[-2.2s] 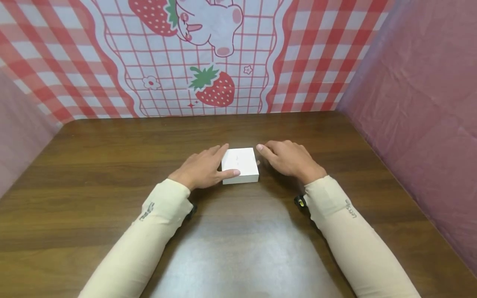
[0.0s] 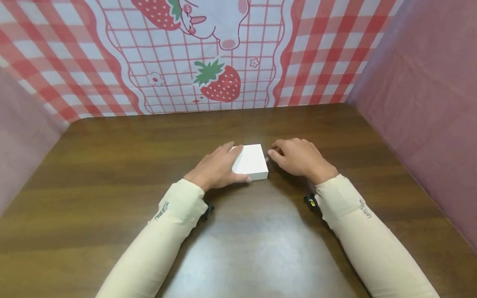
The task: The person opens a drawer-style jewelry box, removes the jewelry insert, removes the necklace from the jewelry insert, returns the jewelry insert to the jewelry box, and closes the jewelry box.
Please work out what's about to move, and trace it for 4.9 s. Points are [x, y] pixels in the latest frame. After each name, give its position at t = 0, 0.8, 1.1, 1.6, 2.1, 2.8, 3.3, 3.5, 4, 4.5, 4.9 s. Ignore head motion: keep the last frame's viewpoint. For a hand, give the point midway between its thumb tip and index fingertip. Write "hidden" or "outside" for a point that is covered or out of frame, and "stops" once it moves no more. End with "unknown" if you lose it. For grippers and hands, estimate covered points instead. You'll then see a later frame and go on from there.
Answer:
right hand: [274, 151] [273, 151] [270, 155] [268, 159] [271, 161] stops

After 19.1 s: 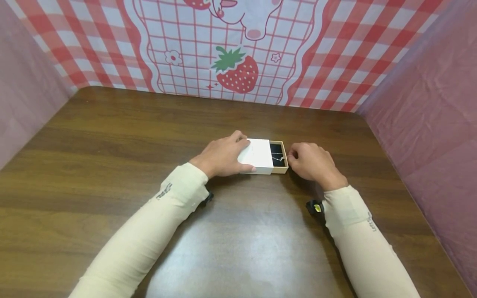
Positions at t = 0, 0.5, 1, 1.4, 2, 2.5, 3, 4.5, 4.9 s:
right hand: [293, 157] [295, 156] [297, 157] [299, 158] [300, 158] [302, 158] [303, 158] [307, 160] [307, 160]

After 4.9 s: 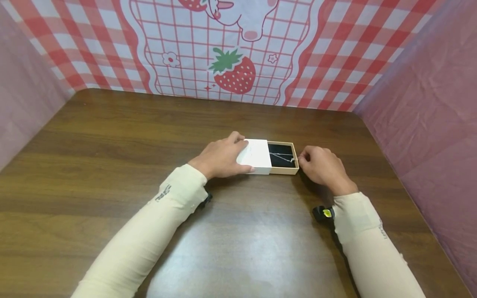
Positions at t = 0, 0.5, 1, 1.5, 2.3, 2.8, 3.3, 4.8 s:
left hand: [256, 155] [256, 155] [256, 155] [256, 155] [259, 154] [266, 152] [274, 156] [289, 161]

